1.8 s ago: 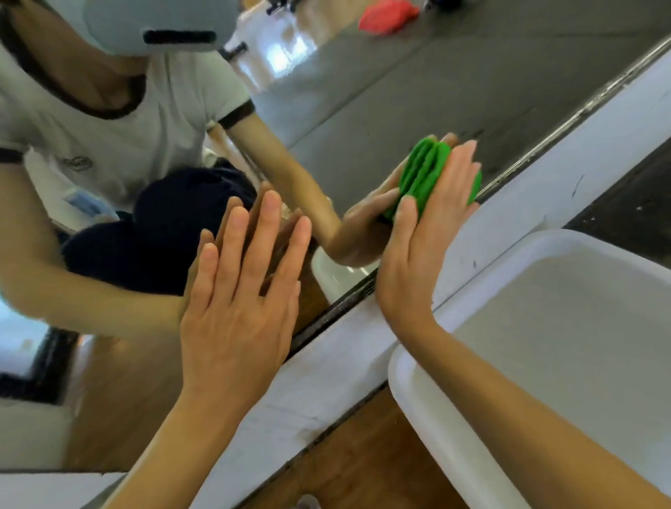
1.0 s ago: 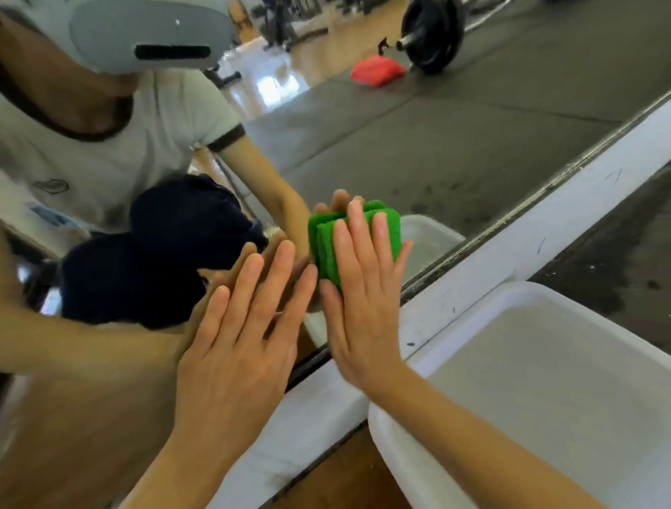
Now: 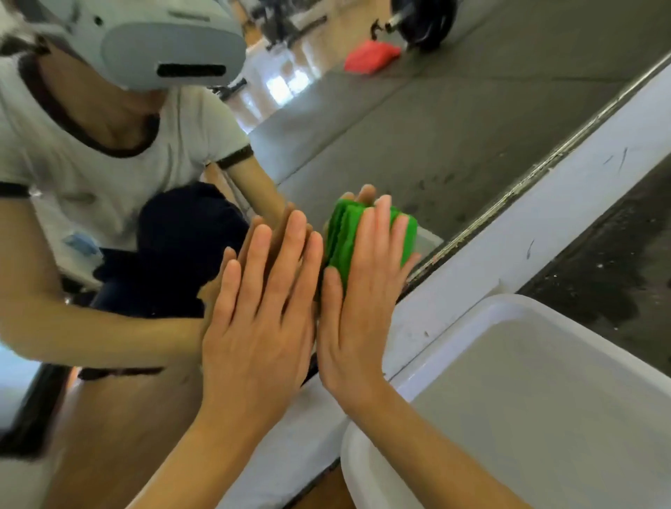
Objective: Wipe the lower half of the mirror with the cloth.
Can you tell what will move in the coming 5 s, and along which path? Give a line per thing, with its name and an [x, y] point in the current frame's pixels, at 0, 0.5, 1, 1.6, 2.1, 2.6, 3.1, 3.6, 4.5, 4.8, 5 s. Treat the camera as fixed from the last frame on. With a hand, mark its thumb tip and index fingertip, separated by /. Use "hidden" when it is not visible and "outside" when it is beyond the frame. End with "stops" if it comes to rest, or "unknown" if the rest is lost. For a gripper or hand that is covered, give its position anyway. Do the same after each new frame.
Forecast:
folded green cloth: [375, 241] [383, 201] [418, 169] [503, 177] [518, 151] [556, 128] [571, 112] [592, 94] [613, 72] outside [620, 29]
left hand: [306, 286]/[300, 221] [306, 288]/[300, 221] [307, 291]/[301, 218] [377, 162]/[382, 63] [379, 165]/[381, 66] [381, 167]/[385, 77] [428, 102]/outside [423, 102]/outside [428, 100]/outside [428, 105]/outside [429, 111]/outside
right hand: [341, 261]/[380, 207] [354, 230]/[378, 165] [391, 195]/[424, 127] [471, 189]/[514, 138] [491, 166]/[534, 109] [536, 142]/[585, 99] [551, 124]/[599, 80] [575, 106]/[623, 70] [603, 79]/[645, 52] outside [615, 34]/[662, 8]

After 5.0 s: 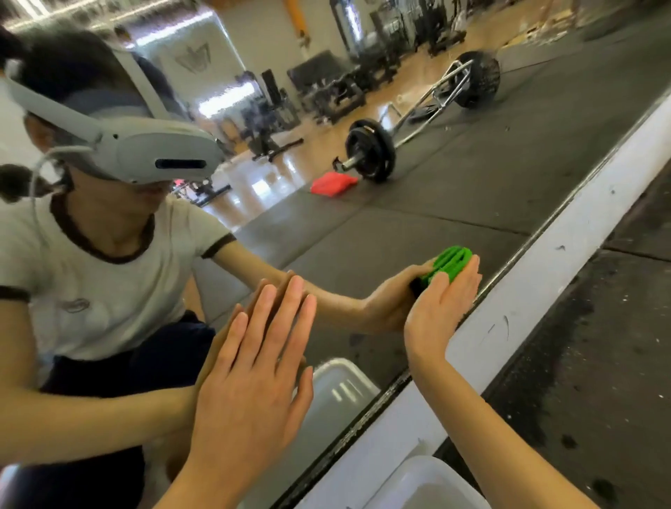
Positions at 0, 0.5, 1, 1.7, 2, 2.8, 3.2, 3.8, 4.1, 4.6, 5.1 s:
folded green cloth: [453, 270] [440, 225] [397, 163] [318, 52] [162, 36] outside hidden hidden hidden hidden hidden
left hand: [301, 362]/[293, 290] [305, 375]/[303, 295] [186, 254]/[146, 145] [187, 260]/[142, 154] [183, 260]/[136, 149] [138, 115]/outside unknown
right hand: [447, 277]/[477, 257] [434, 227]/[468, 211] [372, 175]/[412, 130] [300, 79]/outside [146, 92]/outside outside unknown

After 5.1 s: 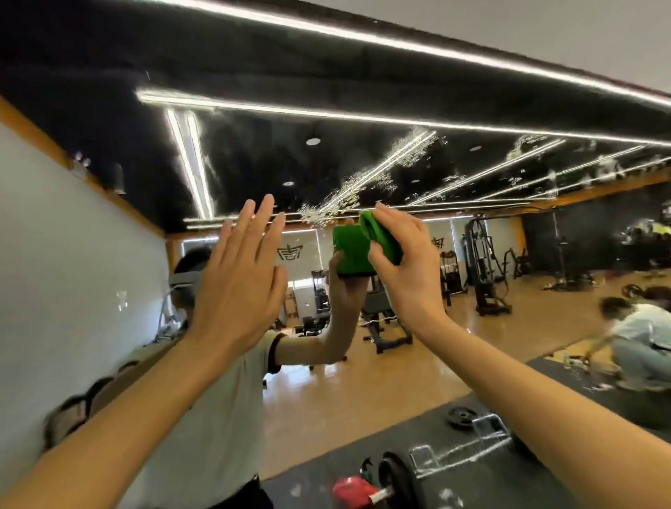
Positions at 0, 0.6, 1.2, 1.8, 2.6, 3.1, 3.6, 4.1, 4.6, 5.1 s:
folded green cloth: [382, 237] [304, 206] [386, 182] [400, 208] [238, 200] [241, 191] [306, 330] [284, 365] [284, 357] [324, 343]
left hand: [279, 257]/[275, 207] [271, 256]/[252, 202] [274, 262]/[256, 208] [269, 262]/[253, 206] [207, 282]/[176, 230] [205, 282]/[175, 229] [205, 281]/[174, 227] [193, 280]/[173, 227] [192, 282]/[173, 228] [209, 282]/[202, 227]
right hand: [374, 248]/[373, 208] [294, 213]/[298, 173] [377, 186]/[377, 154] [386, 221]/[388, 183] [227, 224]/[216, 180] [233, 214]/[217, 175] [303, 354]/[275, 320] [277, 387]/[244, 364] [271, 372]/[248, 347] [312, 361]/[288, 328]

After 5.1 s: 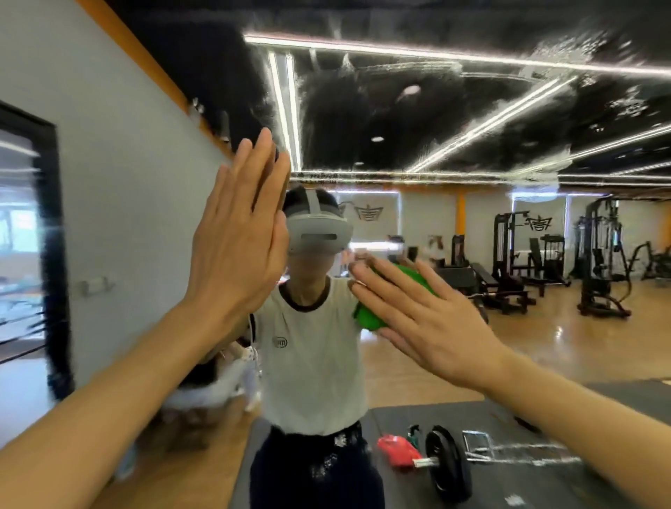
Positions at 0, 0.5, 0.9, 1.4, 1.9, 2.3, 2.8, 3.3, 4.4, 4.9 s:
folded green cloth: [394, 297] [444, 287] [473, 212] [502, 216] [502, 205] [412, 140] [410, 107] [563, 107] [545, 146] [526, 92]
left hand: [276, 204]/[273, 139] [343, 193]/[335, 133] [341, 193]/[333, 136] [340, 195]/[333, 136] [340, 196]/[331, 138] [340, 194]/[334, 136] [344, 195]/[334, 139] [347, 196]/[333, 141] [441, 195]/[435, 138] [466, 141]/[454, 81]
right hand: [377, 314]/[355, 272] [424, 306]/[403, 265] [452, 233]/[447, 186] [479, 237]/[474, 188] [482, 221]/[477, 173] [389, 161]/[385, 112] [389, 121]/[392, 72] [550, 109]/[565, 69] [519, 161]/[537, 108] [514, 114]/[509, 70]

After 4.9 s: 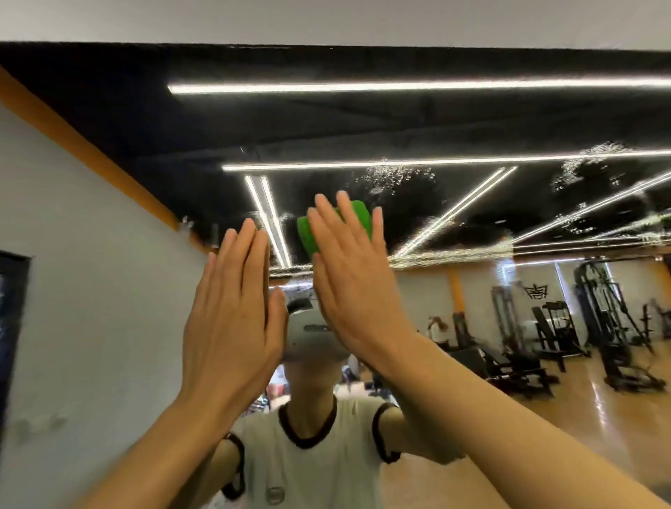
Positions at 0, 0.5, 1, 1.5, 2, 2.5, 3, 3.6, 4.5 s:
folded green cloth: [335, 228] [305, 204] [350, 193] [462, 227] [482, 260] [456, 277] [513, 307] [458, 294] [475, 205]
left hand: [276, 283]/[257, 227] [277, 283]/[257, 229] [320, 282]/[303, 224] [325, 285]/[305, 229] [325, 285]/[305, 228] [327, 286]/[306, 229] [328, 286]/[307, 231] [409, 284]/[396, 229] [417, 289]/[400, 235]
right hand: [323, 250]/[320, 209] [287, 232]/[271, 184] [330, 215]/[324, 177] [441, 240]/[440, 199] [459, 268]/[477, 224] [443, 303]/[440, 250] [490, 329]/[505, 277] [442, 327]/[429, 273] [460, 226]/[453, 187]

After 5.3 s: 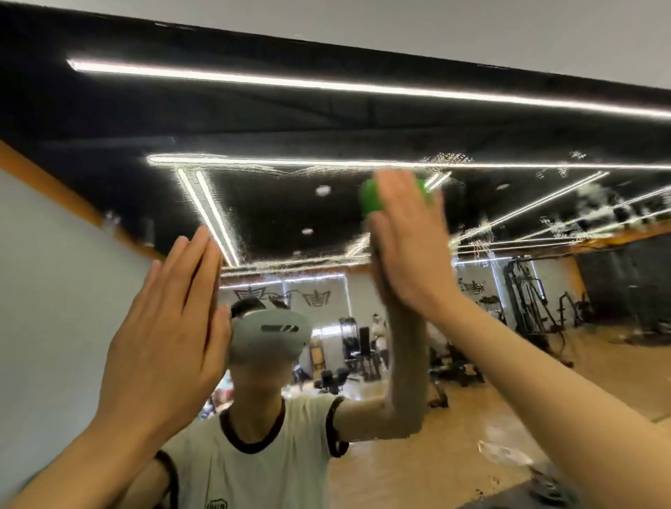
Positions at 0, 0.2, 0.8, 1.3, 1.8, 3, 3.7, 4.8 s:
folded green cloth: [396, 197] [446, 212] [340, 256] [396, 263] [487, 352] [425, 271] [379, 258] [297, 299]
left hand: [226, 297]/[212, 237] [247, 301]/[235, 239] [292, 312]/[270, 252] [295, 314]/[272, 251] [294, 313]/[271, 250] [291, 313]/[269, 251] [290, 314]/[269, 253] [163, 375]/[132, 300]
right hand: [381, 215]/[379, 181] [423, 212]/[442, 183] [322, 277]/[325, 228] [387, 287]/[371, 247] [483, 375]/[456, 332] [415, 278]/[394, 238] [371, 271]/[362, 227] [281, 326]/[275, 274]

